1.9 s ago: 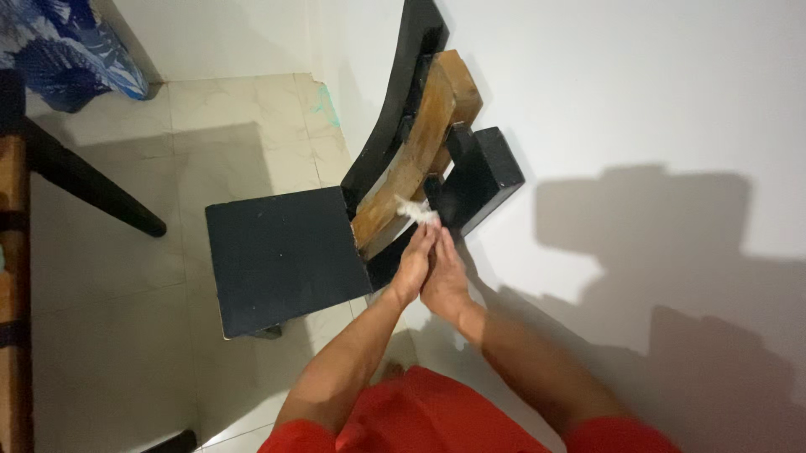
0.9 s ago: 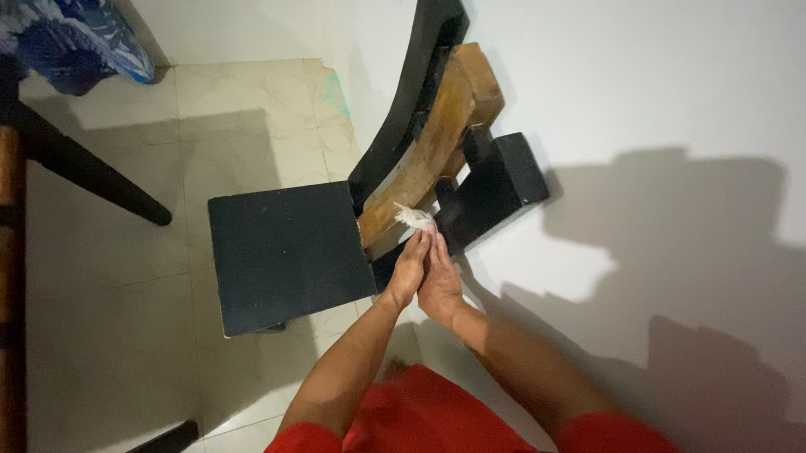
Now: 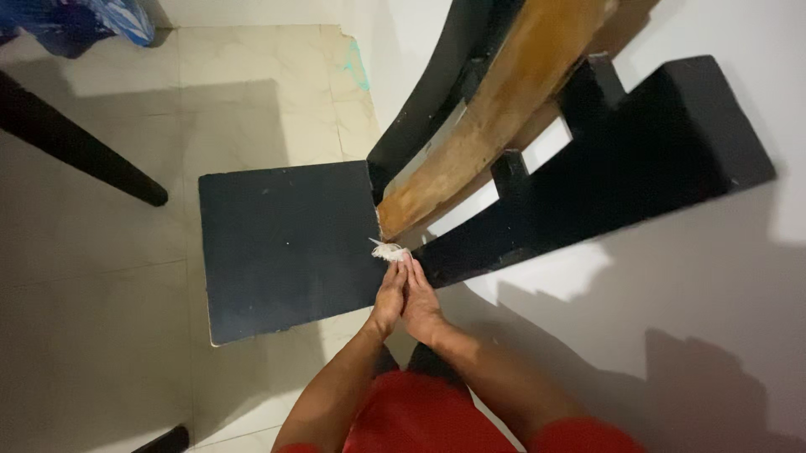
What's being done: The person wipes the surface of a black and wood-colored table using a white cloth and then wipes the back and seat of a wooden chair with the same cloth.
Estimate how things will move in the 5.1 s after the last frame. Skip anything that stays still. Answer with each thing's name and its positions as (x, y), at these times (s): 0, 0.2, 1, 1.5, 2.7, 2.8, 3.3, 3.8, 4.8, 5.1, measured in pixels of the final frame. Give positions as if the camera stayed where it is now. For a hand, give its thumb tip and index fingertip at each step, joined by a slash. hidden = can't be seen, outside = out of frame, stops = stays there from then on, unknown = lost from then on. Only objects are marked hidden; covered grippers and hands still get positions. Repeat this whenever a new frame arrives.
white cloth: (390, 252) (389, 255) (430, 202) (490, 82) (483, 96) (491, 75) (450, 145) (469, 132) (424, 192) (418, 199)
left hand: (401, 266)/(396, 259) (402, 264)/(397, 259) (424, 218)/(428, 206) (484, 110)/(482, 94) (495, 111)/(492, 110) (506, 95)/(495, 91) (465, 154)/(454, 153) (482, 163)/(474, 142) (414, 190)/(420, 193) (397, 191)/(409, 196)
right hand: (406, 306)/(397, 269) (407, 311)/(399, 275) (430, 270)/(436, 227) (475, 163)/(490, 110) (466, 173)/(481, 138) (468, 153)/(484, 102) (451, 213)/(453, 183) (453, 209)/(471, 166) (427, 253)/(430, 239) (423, 219)/(431, 214)

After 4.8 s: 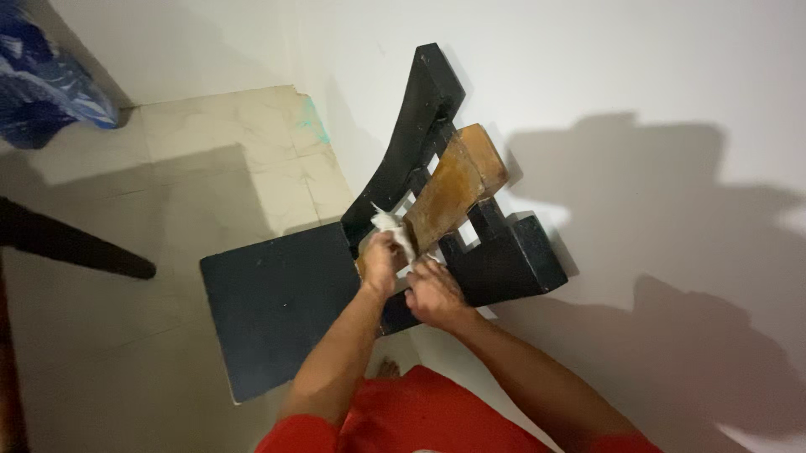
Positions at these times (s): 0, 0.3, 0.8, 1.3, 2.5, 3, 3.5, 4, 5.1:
white cloth: (397, 234) (393, 242) (364, 254) (361, 244) (365, 219) (385, 188) (378, 206) (391, 201) (389, 241)
left hand: (388, 234)/(396, 235) (372, 238)/(385, 240) (354, 250)/(355, 241) (342, 256)/(337, 246) (378, 223)/(380, 228) (397, 211)/(390, 194) (379, 220)/(394, 236) (387, 217)/(392, 202) (389, 256)/(392, 250)
right hand: (410, 295)/(412, 279) (401, 261)/(410, 252) (372, 244)/(371, 250) (375, 225)/(372, 228) (386, 269)/(384, 263) (383, 257)/(390, 238) (388, 261)/(385, 241) (378, 250)/(399, 217) (386, 266)/(393, 254)

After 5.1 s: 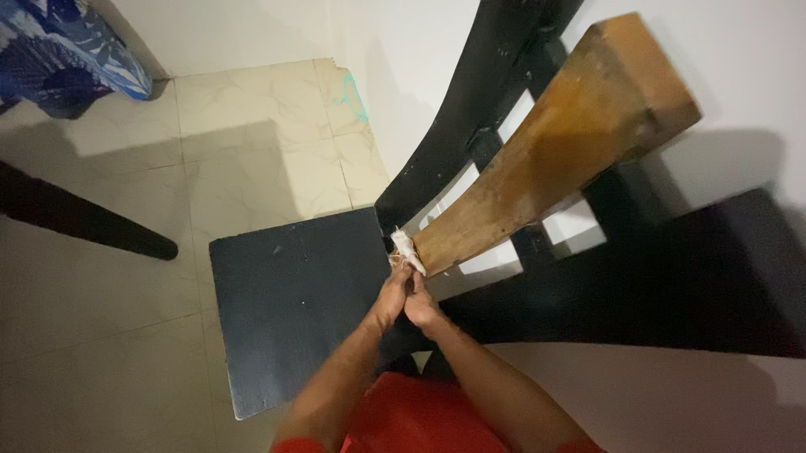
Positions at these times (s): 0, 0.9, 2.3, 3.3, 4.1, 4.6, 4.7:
white cloth: (405, 249) (412, 223) (409, 231) (409, 210) (439, 212) (452, 245) (454, 250)
left hand: (405, 268)/(407, 259) (422, 250)/(430, 251) (419, 263)/(413, 238) (423, 236)/(415, 217) (438, 247)/(436, 214) (452, 274)/(453, 254) (454, 277)/(457, 256)
right hand: (400, 281)/(409, 265) (403, 269)/(411, 247) (400, 279)/(415, 245) (403, 254)/(416, 227) (418, 259)/(440, 229) (437, 285)/(450, 264) (439, 286)/(451, 265)

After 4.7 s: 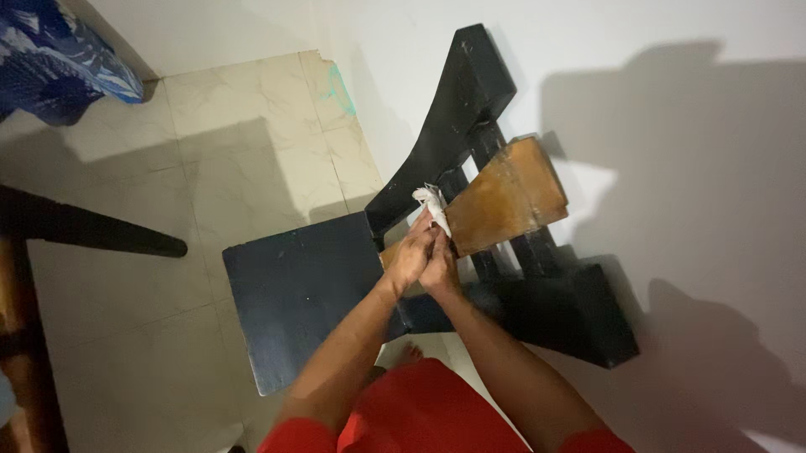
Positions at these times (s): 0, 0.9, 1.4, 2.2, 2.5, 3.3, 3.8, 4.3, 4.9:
white cloth: (433, 206) (456, 197) (444, 220) (432, 254) (429, 261) (418, 195) (371, 223) (376, 228) (390, 191)
left hand: (432, 230)/(436, 213) (456, 238)/(457, 201) (443, 256)/(446, 227) (433, 279)/(431, 257) (435, 284)/(432, 266) (419, 251)/(419, 202) (378, 271)/(374, 228) (380, 270)/(378, 230) (397, 252)/(395, 196)
right hand: (420, 242)/(431, 222) (431, 245)/(454, 221) (431, 265)/(449, 241) (419, 291)/(436, 266) (424, 291)/(431, 277) (395, 261)/(420, 218) (373, 276)/(381, 244) (365, 275)/(374, 250) (369, 255)/(396, 214)

